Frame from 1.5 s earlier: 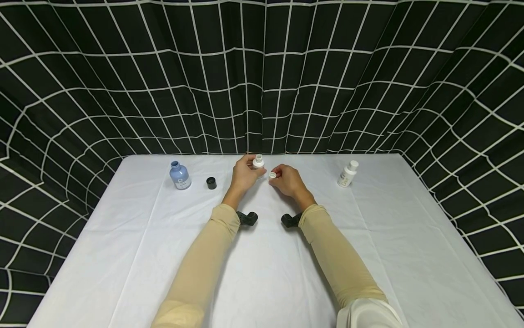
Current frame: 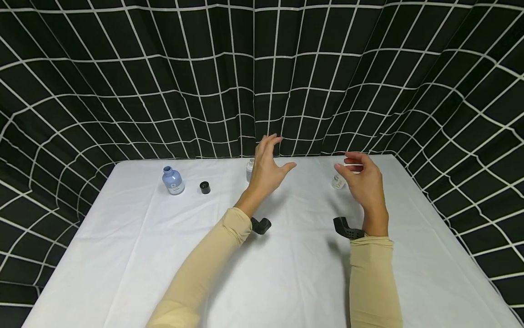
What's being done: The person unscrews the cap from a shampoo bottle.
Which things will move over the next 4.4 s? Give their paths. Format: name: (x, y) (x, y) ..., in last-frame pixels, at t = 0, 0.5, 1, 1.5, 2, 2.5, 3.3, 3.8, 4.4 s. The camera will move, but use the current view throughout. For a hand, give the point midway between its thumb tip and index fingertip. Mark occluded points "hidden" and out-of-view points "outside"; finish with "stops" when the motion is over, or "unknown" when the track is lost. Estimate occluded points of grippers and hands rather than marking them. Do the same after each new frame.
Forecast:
white bottle with printed label: (338, 180) (338, 180) (343, 176) (340, 176) (344, 178) (336, 172) (308, 173) (284, 174) (285, 175)
small white bottle cap: (347, 166) (347, 166) (347, 166) (346, 167) (347, 171) (340, 162) (313, 163) (294, 166) (294, 167)
left hand: (293, 150) (328, 164) (341, 170) (346, 175) (349, 176) (344, 171) (322, 173) (300, 175) (297, 176)
right hand: (346, 159) (354, 165) (355, 164) (352, 165) (351, 169) (342, 162) (315, 162) (295, 166) (294, 167)

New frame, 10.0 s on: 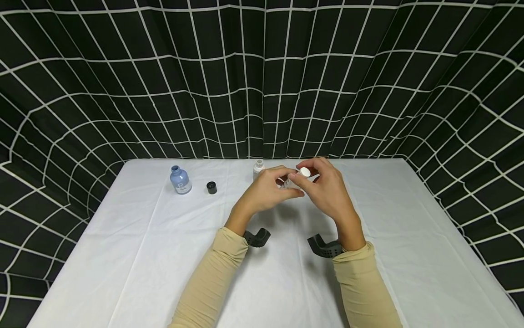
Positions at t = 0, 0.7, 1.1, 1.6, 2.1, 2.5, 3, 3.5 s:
white bottle with printed label: (291, 181) (289, 181) (289, 180) (288, 176) (297, 166) (311, 162) (322, 169) (320, 174)
small white bottle cap: (305, 172) (303, 171) (303, 170) (318, 165) (327, 164) (333, 168) (336, 178) (337, 187)
left hand: (308, 185) (306, 183) (306, 182) (302, 178) (310, 167) (323, 161) (332, 167) (330, 174)
right hand: (300, 172) (301, 167) (302, 170) (323, 164) (332, 161) (337, 168) (340, 178) (341, 187)

